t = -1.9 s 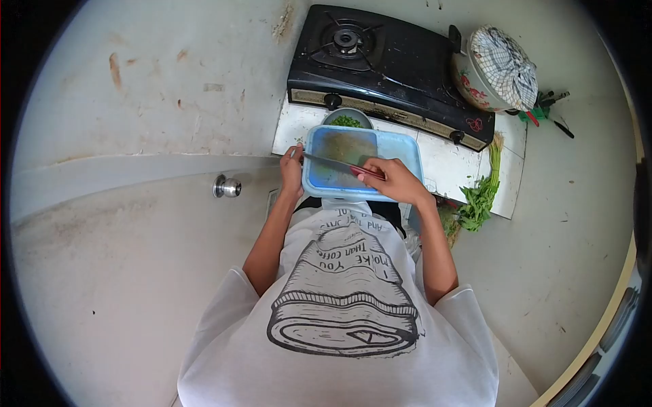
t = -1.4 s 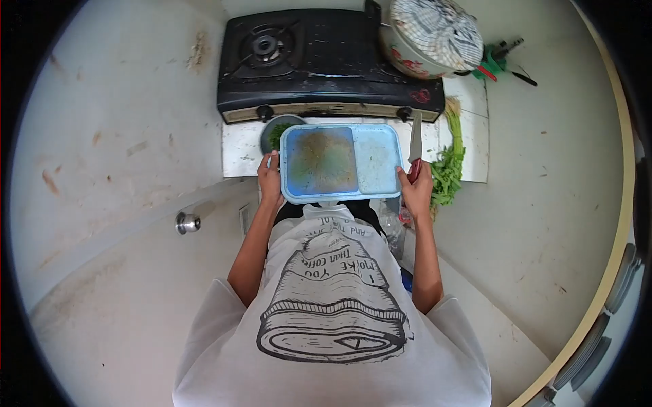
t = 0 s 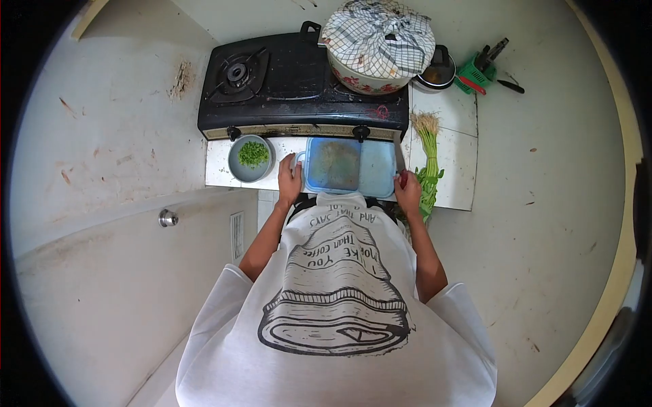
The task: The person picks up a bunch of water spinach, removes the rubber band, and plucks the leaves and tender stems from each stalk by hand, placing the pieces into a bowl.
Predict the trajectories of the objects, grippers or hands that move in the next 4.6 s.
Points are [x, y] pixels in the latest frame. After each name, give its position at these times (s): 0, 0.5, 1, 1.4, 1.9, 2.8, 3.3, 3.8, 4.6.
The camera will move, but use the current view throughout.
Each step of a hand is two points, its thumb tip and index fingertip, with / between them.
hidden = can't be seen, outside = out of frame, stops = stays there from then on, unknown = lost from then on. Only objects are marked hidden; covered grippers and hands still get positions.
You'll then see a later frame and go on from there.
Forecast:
red-handled knife: [401, 168] [342, 160] [329, 148] [335, 150] stops
bunch of water spinach: [429, 171] [429, 171] [429, 171] [429, 171] [427, 178] [434, 171] [413, 156] [396, 159] [334, 158]
red rubber band: hidden hidden hidden hidden hidden hidden [424, 151] [401, 155] [321, 147]
left hand: [300, 163]/[294, 154] [324, 170]/[324, 157] [324, 168]/[322, 153] [328, 166]/[332, 160] [360, 173]/[363, 173] [399, 166]/[403, 162] [428, 169]/[434, 170] [400, 181]/[410, 152] [330, 166]/[337, 145]
right hand: [396, 179]/[401, 176] [360, 172]/[354, 160] [356, 161]/[346, 149] [370, 171]/[370, 159] [418, 204]/[427, 203] [432, 190]/[450, 185] [457, 186]/[463, 177] [415, 160]/[416, 156] [327, 161]/[329, 162]

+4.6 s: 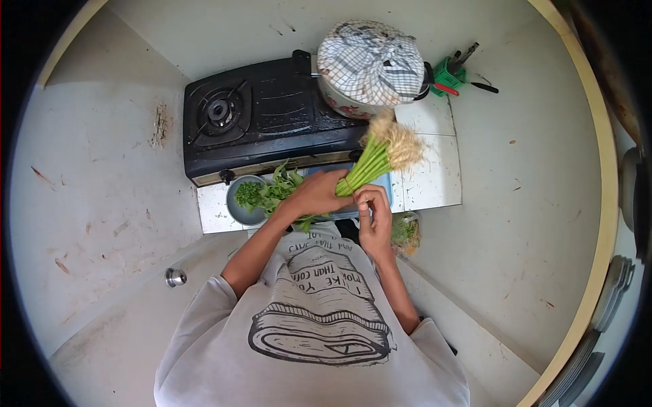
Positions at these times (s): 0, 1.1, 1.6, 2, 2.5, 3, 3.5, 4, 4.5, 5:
bunch of water spinach: [341, 187] [271, 210] [269, 189] [288, 217] [260, 176] [272, 176] [283, 180] [248, 221] [250, 169] [384, 164]
red rubber band: [350, 186] hidden [319, 201] [303, 187] [284, 172] hidden hidden hidden hidden hidden
left hand: [353, 200]/[353, 178] [286, 228]/[291, 202] [301, 184]/[296, 171] [311, 217]/[311, 218] [260, 140]/[281, 165] [271, 144]/[292, 170] [304, 177]/[304, 173] [263, 245]/[265, 227] [273, 164]/[272, 161] [391, 144]/[392, 146]
right hand: [361, 200]/[360, 200] [353, 174]/[353, 191] [347, 193]/[340, 198] [382, 166]/[370, 192] [290, 201]/[292, 201] [315, 184]/[316, 177] [304, 186]/[308, 182] [407, 160]/[402, 171] [297, 205]/[301, 183] [344, 203]/[358, 185]

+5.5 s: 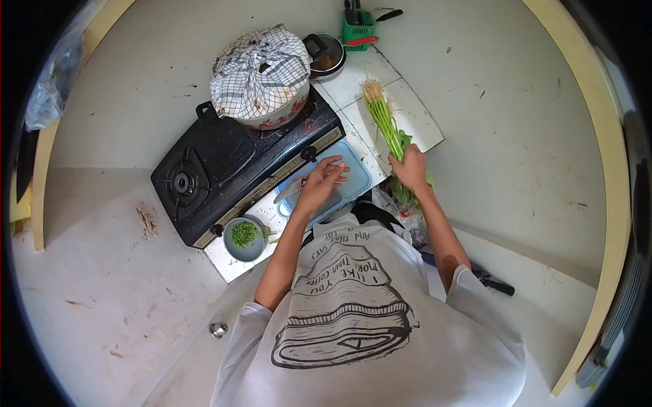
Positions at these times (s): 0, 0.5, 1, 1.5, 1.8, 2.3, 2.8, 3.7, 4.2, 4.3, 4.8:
bunch of water spinach: [397, 146] [373, 144] [371, 143] [371, 143] [369, 145] [375, 145] [369, 136] [362, 143] stops
red rubber band: hidden hidden [336, 164] [307, 127] stops
left hand: [342, 164]/[343, 159] [333, 165]/[334, 162] [334, 166]/[337, 163] [298, 129]/[298, 128] [293, 143]/[294, 141] [319, 161]/[322, 161] [354, 129]/[356, 128] [354, 131]/[360, 128] stops
right hand: [393, 155]/[402, 151] [367, 141]/[373, 132] [340, 162]/[336, 162] [323, 124]/[320, 118] [361, 144]/[370, 135] [365, 144]/[372, 132] [379, 147]/[378, 134] [371, 142]/[370, 134] [371, 141]/[371, 136] [376, 141]/[376, 139] [379, 138]/[380, 134]

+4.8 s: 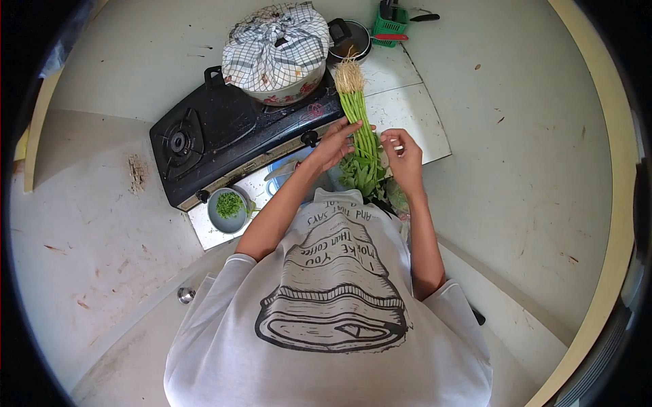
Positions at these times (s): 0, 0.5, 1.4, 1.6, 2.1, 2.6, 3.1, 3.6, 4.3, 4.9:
bunch of water spinach: [362, 137] [361, 138] [361, 131] [362, 130] [359, 130] [356, 134] [341, 131] [359, 136] [353, 133] [349, 131]
water spinach stalk: hidden hidden hidden hidden hidden hidden [403, 144] [382, 150] [387, 142] [392, 136]
left hand: [359, 123]/[366, 120] [364, 129]/[367, 124] [369, 122]/[369, 115] [369, 121]/[370, 116] [363, 120]/[364, 115] [361, 131]/[364, 127] [348, 119]/[351, 120] [362, 128]/[366, 118] [363, 127]/[362, 117] [356, 125]/[358, 121]
right hand: [383, 138]/[385, 135] [375, 137]/[377, 129] [380, 128]/[379, 121] [375, 126]/[374, 120] [376, 123]/[377, 118] [369, 120]/[369, 128] [423, 101]/[416, 103] [368, 119]/[367, 116] [367, 117]/[373, 119] [387, 102]/[383, 108]

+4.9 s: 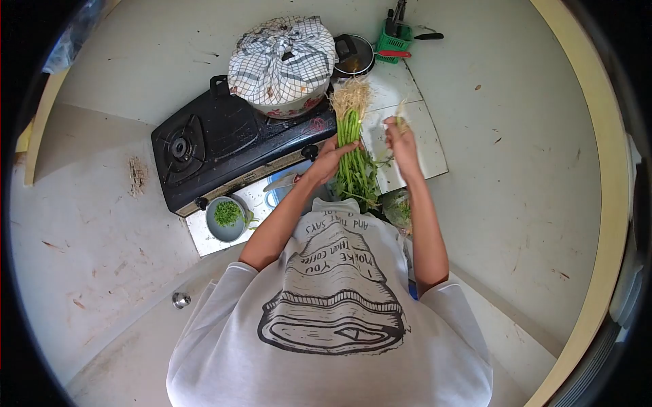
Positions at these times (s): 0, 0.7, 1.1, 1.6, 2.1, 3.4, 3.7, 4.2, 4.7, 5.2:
bunch of water spinach: [350, 150] [356, 152] [356, 151] [357, 151] [351, 148] [356, 139] [360, 133] [375, 134] [392, 145] [375, 159]
water spinach stalk: [391, 155] hidden hidden hidden [389, 163] [412, 175] [432, 198] [446, 218] [415, 180] [401, 167]
water spinach stalk: hidden hidden hidden hidden hidden [409, 167] [431, 192] [444, 214] [415, 167] [398, 159]
left hand: [357, 143]/[359, 139] [363, 145]/[366, 136] [362, 146]/[364, 136] [359, 147]/[364, 136] [343, 130]/[358, 130] [362, 125]/[359, 116] [363, 115]/[361, 110] [380, 117]/[378, 114] [383, 106]/[392, 113] [377, 129]/[371, 129]
right hand: [389, 121]/[384, 126] [369, 127]/[367, 133] [371, 131]/[374, 127] [366, 137]/[368, 134] [397, 130]/[392, 130] [435, 148]/[430, 145] [475, 193]/[473, 188] [471, 203]/[468, 196] [436, 136]/[427, 133] [418, 128]/[411, 126]

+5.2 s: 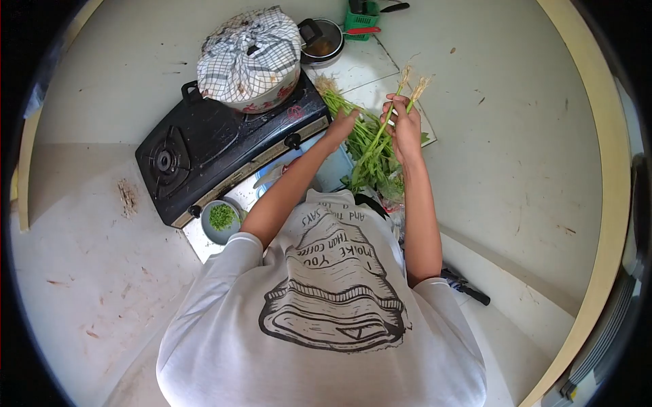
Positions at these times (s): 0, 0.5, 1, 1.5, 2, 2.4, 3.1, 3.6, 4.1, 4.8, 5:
water spinach stalk: [385, 140] [349, 134] [310, 175] [255, 201] [170, 268] [184, 241] [198, 236] [190, 240] [178, 240] [170, 246] [170, 246]
water spinach stalk: [380, 132] [352, 125] [306, 159] [277, 180] [235, 214] [222, 202] [229, 201] [226, 201] [216, 193] [191, 184] [202, 170]
left hand: [355, 107]/[351, 108] [343, 148]/[347, 147] [291, 179]/[288, 174] [238, 228]/[235, 222] [226, 225]/[223, 207] [211, 218]/[216, 219] [210, 217]/[209, 210] [203, 225]/[208, 224] [183, 235]/[188, 231] [205, 190]/[206, 171] [230, 185]/[231, 165]
right hand: [396, 98]/[388, 97] [382, 81]/[375, 81] [346, 112]/[339, 115] [320, 116]/[312, 117] [273, 150]/[262, 153] [264, 170]/[256, 177] [276, 181]/[273, 184] [274, 176]/[270, 182] [273, 179]/[266, 185] [256, 193]/[266, 207] [253, 187]/[258, 184]

